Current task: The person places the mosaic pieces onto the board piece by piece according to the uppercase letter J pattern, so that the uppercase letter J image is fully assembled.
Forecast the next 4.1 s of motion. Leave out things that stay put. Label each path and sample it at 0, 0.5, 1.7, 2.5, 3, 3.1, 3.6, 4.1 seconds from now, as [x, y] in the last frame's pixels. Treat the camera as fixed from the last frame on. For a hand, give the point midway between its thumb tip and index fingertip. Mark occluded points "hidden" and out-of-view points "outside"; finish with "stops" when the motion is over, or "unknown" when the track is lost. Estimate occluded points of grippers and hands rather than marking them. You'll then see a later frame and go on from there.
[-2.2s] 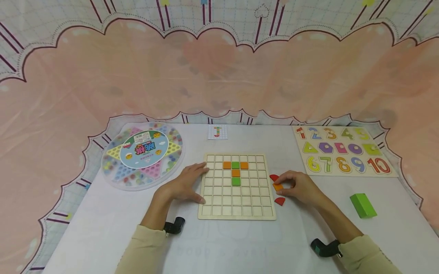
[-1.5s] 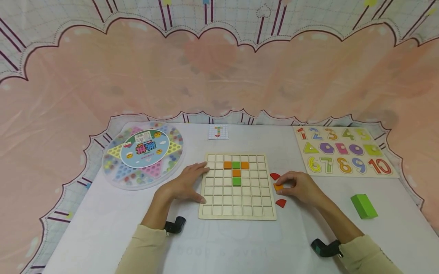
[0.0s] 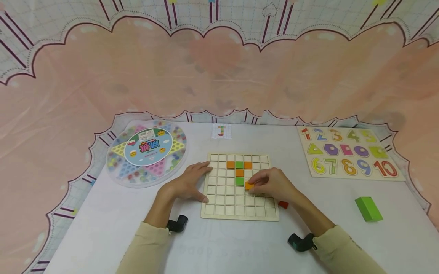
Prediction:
orange square mosaic tile: [250, 186] [239, 190] stops
right hand: [244, 188] [234, 193] [235, 194] [272, 180] [271, 176] stops

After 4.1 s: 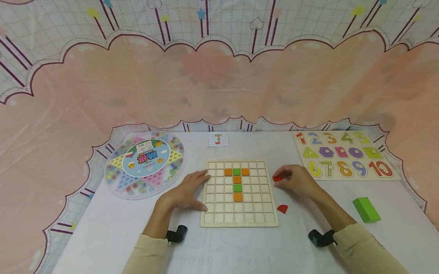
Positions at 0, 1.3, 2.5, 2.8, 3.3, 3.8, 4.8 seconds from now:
red quarter-circle mosaic tile: [277, 179] [240, 197] [237, 206] stops
right hand: [269, 181] [234, 198] [230, 209] [232, 210] [232, 210] [248, 201] [274, 209]

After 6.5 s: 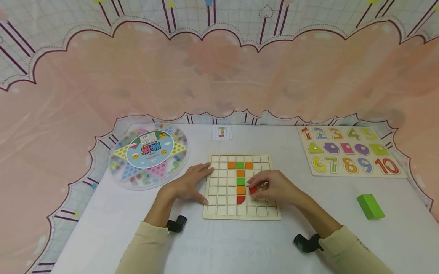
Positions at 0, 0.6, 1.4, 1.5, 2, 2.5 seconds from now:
red quarter-circle mosaic tile: [253, 190] [236, 197] [232, 200] [232, 200] [231, 199] hidden
right hand: [245, 193] [229, 201] stops

